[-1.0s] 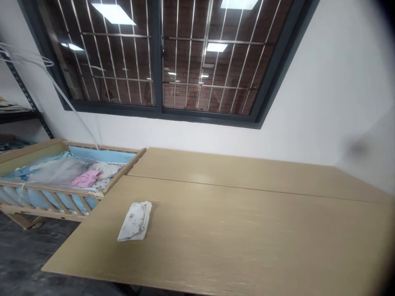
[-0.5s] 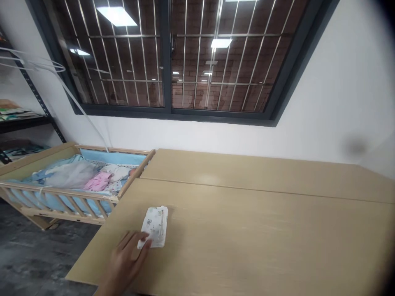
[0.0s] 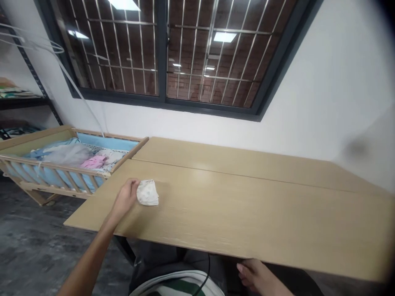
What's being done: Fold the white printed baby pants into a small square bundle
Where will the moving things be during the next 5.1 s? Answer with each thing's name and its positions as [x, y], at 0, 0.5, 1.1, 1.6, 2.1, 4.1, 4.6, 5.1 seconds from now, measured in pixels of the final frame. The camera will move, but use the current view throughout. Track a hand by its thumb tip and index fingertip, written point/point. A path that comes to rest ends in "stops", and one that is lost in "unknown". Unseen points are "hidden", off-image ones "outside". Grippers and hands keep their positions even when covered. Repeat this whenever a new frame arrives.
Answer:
white printed baby pants: [147, 193] [156, 183] [196, 150] [200, 179] [196, 192] [188, 193] [187, 194] [181, 196]
left hand: [137, 182]/[139, 183] [171, 132]/[170, 132] [160, 75]/[157, 80] [170, 111]/[167, 111] [173, 178]/[170, 181] [226, 241]/[218, 233] [218, 232]/[216, 239] [198, 220]/[195, 232]
right hand: [231, 263]/[238, 278] [195, 193]/[207, 173] [253, 143]/[245, 138] [251, 146]/[246, 148] [222, 185]/[224, 185] unknown

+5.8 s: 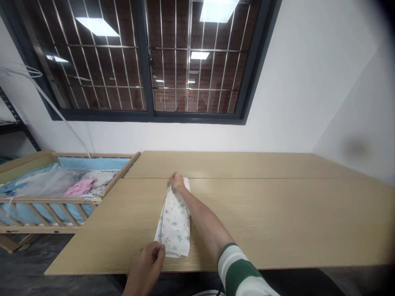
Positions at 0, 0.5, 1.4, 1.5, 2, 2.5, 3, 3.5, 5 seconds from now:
white printed baby pants: [175, 217] [174, 218] [181, 218] [181, 218] [181, 218] [181, 218] [192, 225] [203, 229] [190, 207]
left hand: [162, 244]/[159, 259] [155, 250]/[151, 262] [177, 270]/[176, 248] [177, 270]/[176, 248] [181, 268]/[181, 249] [176, 253]/[181, 242] [170, 262]/[180, 257] [182, 251]/[187, 248] [200, 240]/[193, 223]
right hand: [173, 180]/[171, 178] [172, 181]/[170, 181] [162, 226]/[156, 213] [163, 214]/[158, 203] [173, 189]/[170, 183] [190, 204]/[187, 206] [195, 277]/[191, 261] [211, 247]/[208, 246] [180, 209]/[175, 199]

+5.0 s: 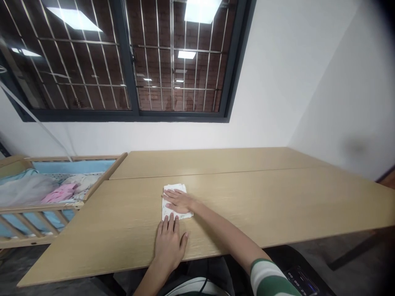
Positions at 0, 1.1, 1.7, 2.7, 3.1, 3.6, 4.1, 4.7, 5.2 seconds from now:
white printed baby pants: [176, 202] [176, 203] [178, 196] [180, 194] [177, 195] [177, 190] [176, 205] stops
left hand: [185, 231]/[179, 216] [166, 217]/[167, 214] [168, 189]/[167, 190] [180, 196]/[172, 186] [178, 204]/[176, 192] [169, 191]/[169, 188] [167, 207]/[165, 206] [185, 226]/[179, 217] [184, 226]/[177, 212]
right hand: [167, 205]/[161, 196] [189, 214]/[184, 213] [187, 189]/[188, 185] [184, 193]/[185, 184] [185, 197]/[183, 186] [186, 185]/[185, 179] [176, 189]/[178, 186] [168, 217]/[160, 209] [173, 197]/[170, 188]

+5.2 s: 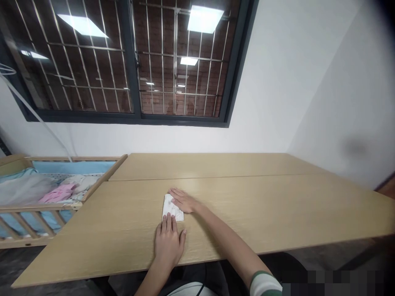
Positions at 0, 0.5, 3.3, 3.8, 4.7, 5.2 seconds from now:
white printed baby pants: [173, 208] [173, 208] [78, 283] [159, 226] [173, 225] [174, 209]
left hand: [182, 229]/[175, 216] [167, 216]/[163, 213] unknown
right hand: [172, 199]/[169, 191] [180, 191]/[181, 185] [106, 258]/[104, 249] [184, 181]/[178, 177] [191, 197]/[186, 194] [190, 184]/[187, 181]

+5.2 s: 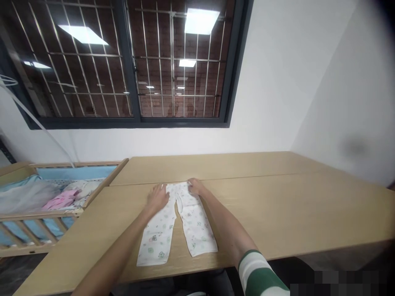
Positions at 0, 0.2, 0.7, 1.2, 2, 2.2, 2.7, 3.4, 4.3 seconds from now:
white printed baby pants: [175, 214] [174, 212] [174, 214] [168, 216] [154, 222] [154, 222] [152, 220] stops
left hand: [168, 192]/[168, 189] [194, 221]/[192, 221] [218, 249]/[212, 249] [193, 238]/[194, 253] [143, 253]/[142, 271] [138, 257]/[136, 271] [162, 273]/[157, 255] [161, 277]/[160, 255] [173, 274]/[172, 254]
right hand: [191, 186]/[188, 183] [192, 182]/[192, 179] [192, 185]/[192, 184] [181, 176]/[183, 173] [158, 184]/[158, 181] [158, 185]/[157, 183] [136, 248]/[126, 235] [153, 211]/[150, 200] [171, 191]/[169, 182]

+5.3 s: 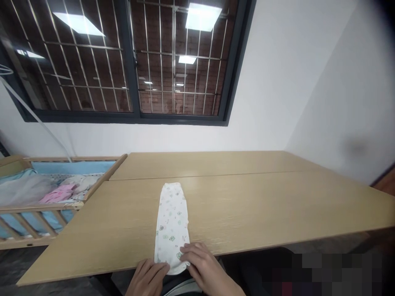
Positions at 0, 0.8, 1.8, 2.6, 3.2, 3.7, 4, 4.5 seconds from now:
white printed baby pants: [172, 225] [174, 209] [173, 209] [173, 209] [175, 208] [173, 202] [174, 201] [174, 199]
left hand: [156, 272]/[170, 266] [165, 194]/[164, 191] [179, 241]/[177, 229] [169, 233]/[172, 225] [164, 221]/[166, 222] [165, 202]/[163, 203] [164, 200]/[162, 199] [178, 206]/[174, 191]
right hand: [190, 264]/[179, 262] [179, 190]/[182, 185] [160, 226]/[152, 217] [174, 197]/[170, 190] [188, 222]/[179, 217] [182, 200]/[182, 197] [182, 197]/[185, 192] [174, 204]/[171, 191]

